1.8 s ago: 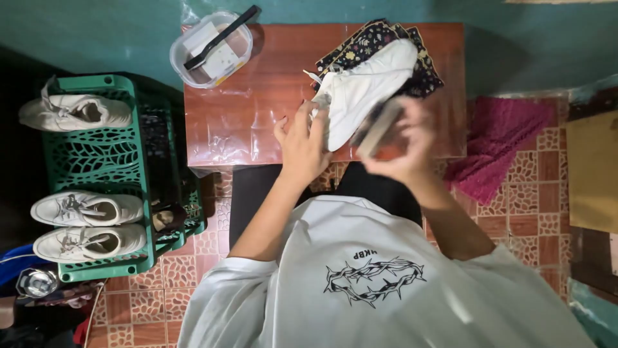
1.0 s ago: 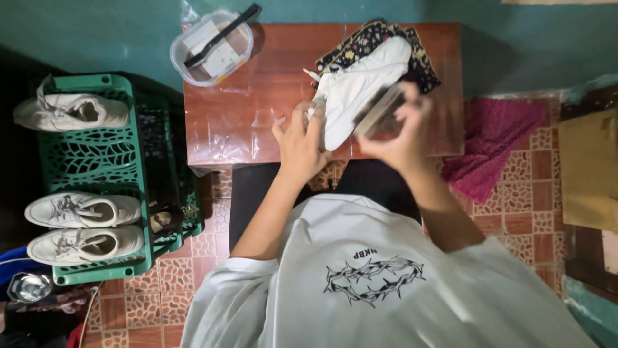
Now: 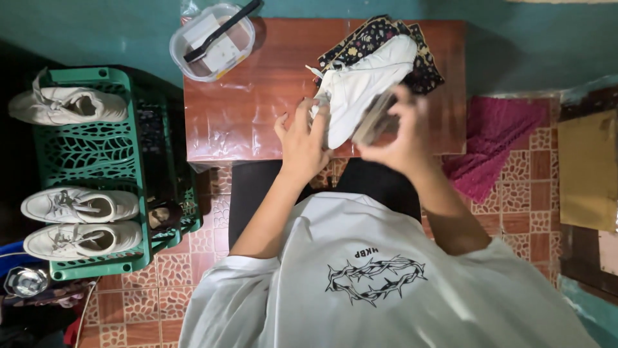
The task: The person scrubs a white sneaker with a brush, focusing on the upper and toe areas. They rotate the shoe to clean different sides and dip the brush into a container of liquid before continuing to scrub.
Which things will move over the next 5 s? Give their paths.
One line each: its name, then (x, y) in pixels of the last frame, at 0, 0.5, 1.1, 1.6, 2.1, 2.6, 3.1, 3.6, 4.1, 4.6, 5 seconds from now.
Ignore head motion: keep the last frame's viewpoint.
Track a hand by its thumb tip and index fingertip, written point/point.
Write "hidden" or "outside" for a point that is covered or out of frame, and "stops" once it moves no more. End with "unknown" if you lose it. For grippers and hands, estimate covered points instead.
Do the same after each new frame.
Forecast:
wooden shoe brush: (376, 117) (366, 125) (399, 97) (391, 94) (393, 88) (401, 76) (416, 56) (405, 67) (428, 29) (451, 63) (420, 86)
left hand: (328, 152)/(326, 108) (328, 154)/(328, 108) (329, 152)/(328, 107) (330, 153)/(330, 109) (329, 156)/(329, 111) (328, 157)/(329, 111) (326, 156)/(328, 112) (328, 157)/(330, 111) (327, 154)/(327, 110) (311, 142)/(331, 112) (322, 144)/(335, 114)
right hand: (363, 143)/(392, 114) (351, 149)/(379, 120) (371, 121)/(415, 104) (371, 115)/(407, 99) (376, 114)/(411, 79) (384, 104)/(421, 59) (408, 92)/(441, 21) (387, 95)/(426, 51) (408, 49)/(456, 11) (439, 86)/(489, 56) (396, 112)/(439, 89)

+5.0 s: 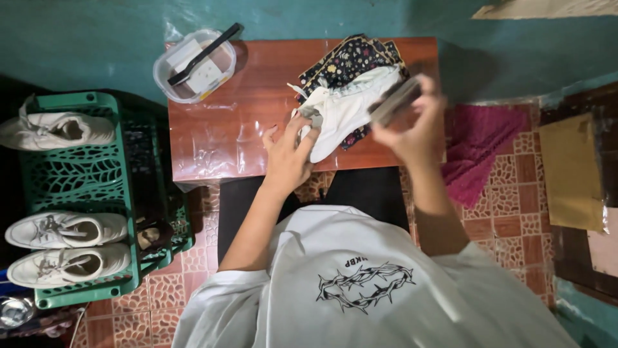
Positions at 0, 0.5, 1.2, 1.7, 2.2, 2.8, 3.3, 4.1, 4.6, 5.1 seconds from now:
wooden shoe brush: (395, 101) (391, 100) (384, 103) (396, 91) (407, 86) (415, 85) (419, 75) (417, 63) (414, 70) (413, 99)
left hand: (306, 159)/(316, 130) (310, 162)/(320, 133) (311, 162)/(315, 129) (311, 161)/(317, 128) (313, 164)/(318, 129) (313, 163)/(321, 132) (301, 160)/(319, 134) (305, 161)/(315, 130) (300, 163)/(321, 138) (310, 158)/(311, 117)
right hand: (374, 125)/(412, 102) (368, 128)/(412, 98) (360, 127)/(406, 105) (371, 116)/(417, 91) (383, 103)/(427, 85) (393, 102)/(446, 86) (414, 79)/(444, 67) (413, 55)/(437, 58) (410, 65)/(441, 65) (393, 106)/(442, 98)

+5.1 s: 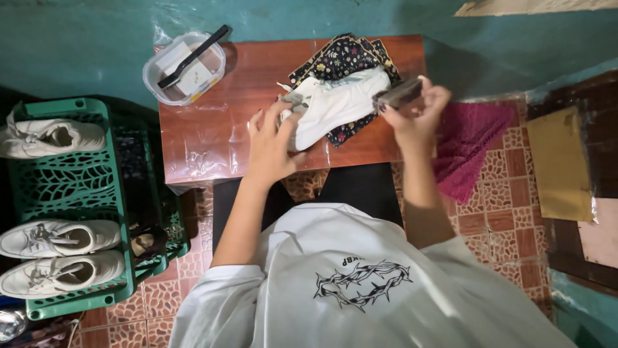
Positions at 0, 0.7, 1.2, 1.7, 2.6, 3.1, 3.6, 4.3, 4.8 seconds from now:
wooden shoe brush: (399, 95) (394, 91) (387, 86) (357, 104) (368, 94) (387, 87) (346, 116) (370, 95) (366, 96)
left hand: (302, 156)/(300, 116) (319, 106)/(314, 97) (316, 99)/(308, 102) (313, 101)/(307, 106) (314, 101)/(307, 105) (315, 98)/(306, 105) (311, 97)/(305, 105) (320, 103)/(315, 106) (322, 101)/(316, 102)
right hand: (380, 103)/(427, 93) (373, 107)/(413, 94) (367, 107)/(406, 85) (340, 125)/(373, 104) (355, 121)/(388, 90) (374, 106)/(407, 86) (332, 136)/(359, 122) (353, 113)/(388, 95) (355, 125)/(386, 94)

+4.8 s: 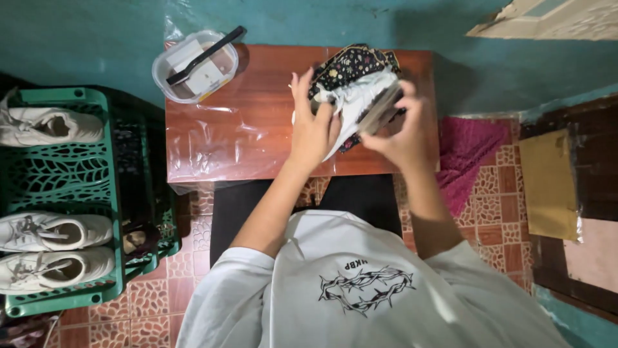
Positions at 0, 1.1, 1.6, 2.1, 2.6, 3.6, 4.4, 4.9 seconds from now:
white sneaker: (350, 105) (349, 90) (340, 110) (340, 121) (340, 123) (338, 118) (337, 114) (335, 114)
wooden shoe brush: (380, 108) (430, 100) (407, 96) (416, 97) (411, 95) (415, 99) (375, 114) (400, 111)
left hand: (336, 110)/(330, 110) (340, 111)/(333, 113) (338, 145)/(333, 144) (350, 163)/(341, 172) (346, 165)/(341, 174) (350, 159)/(343, 162) (346, 152)/(342, 154) (345, 150)/(338, 147)
right hand: (366, 135)/(400, 108) (412, 108)/(461, 98) (386, 111)/(430, 95) (402, 104)/(440, 87) (395, 103)/(434, 83) (396, 102)/(441, 93) (358, 137)/(394, 107) (378, 126)/(422, 109)

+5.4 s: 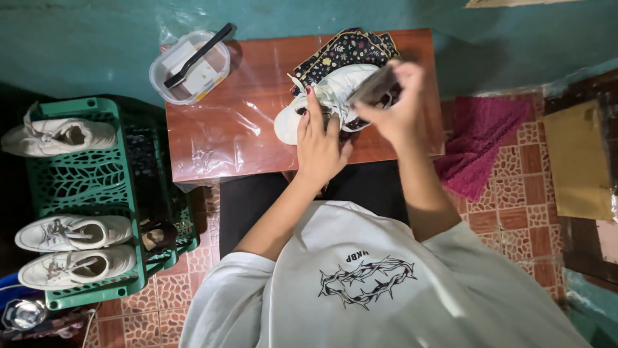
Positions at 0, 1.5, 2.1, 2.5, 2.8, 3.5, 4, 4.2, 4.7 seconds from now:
white sneaker: (328, 101) (331, 92) stops
wooden shoe brush: (374, 87) (379, 96) (356, 94) (368, 93) (357, 92) (382, 89) (368, 97) (368, 109) (392, 83)
left hand: (347, 145)/(335, 120) (330, 108)/(324, 117) (325, 102)/(321, 107) (325, 101)/(319, 107) (324, 104)/(319, 105) (328, 107)/(333, 94) stops
right hand: (355, 104)/(395, 70) (362, 110)/(402, 95) (341, 108)/(375, 94) (350, 108)/(393, 93) (339, 114)/(377, 93) (358, 101)/(404, 88) (349, 116)/(385, 96) (349, 130)/(386, 107) (367, 99)/(416, 81)

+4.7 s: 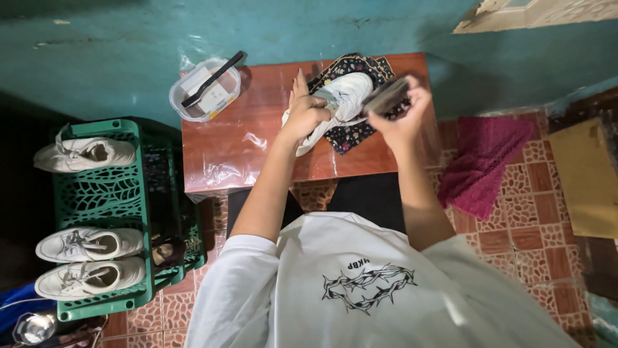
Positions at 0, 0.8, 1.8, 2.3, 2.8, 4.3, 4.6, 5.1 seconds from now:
white sneaker: (329, 106) (341, 107) (331, 102) (339, 115) (339, 117) (345, 117) stops
wooden shoe brush: (386, 97) (381, 97) (338, 133) (401, 94) (373, 114) (403, 94) (399, 102) (390, 104)
left hand: (330, 118)/(330, 112) (325, 114)/(319, 114) (307, 112)/(309, 115) (303, 121)/(307, 126) (313, 123)/(311, 130) (318, 128)/(315, 135) stops
right hand: (364, 112)/(408, 94) (359, 113)/(400, 95) (328, 156)/(353, 131) (380, 118)/(428, 96) (373, 113)/(416, 88) (385, 110)/(427, 88) (379, 119)/(420, 99) (374, 125)/(406, 104)

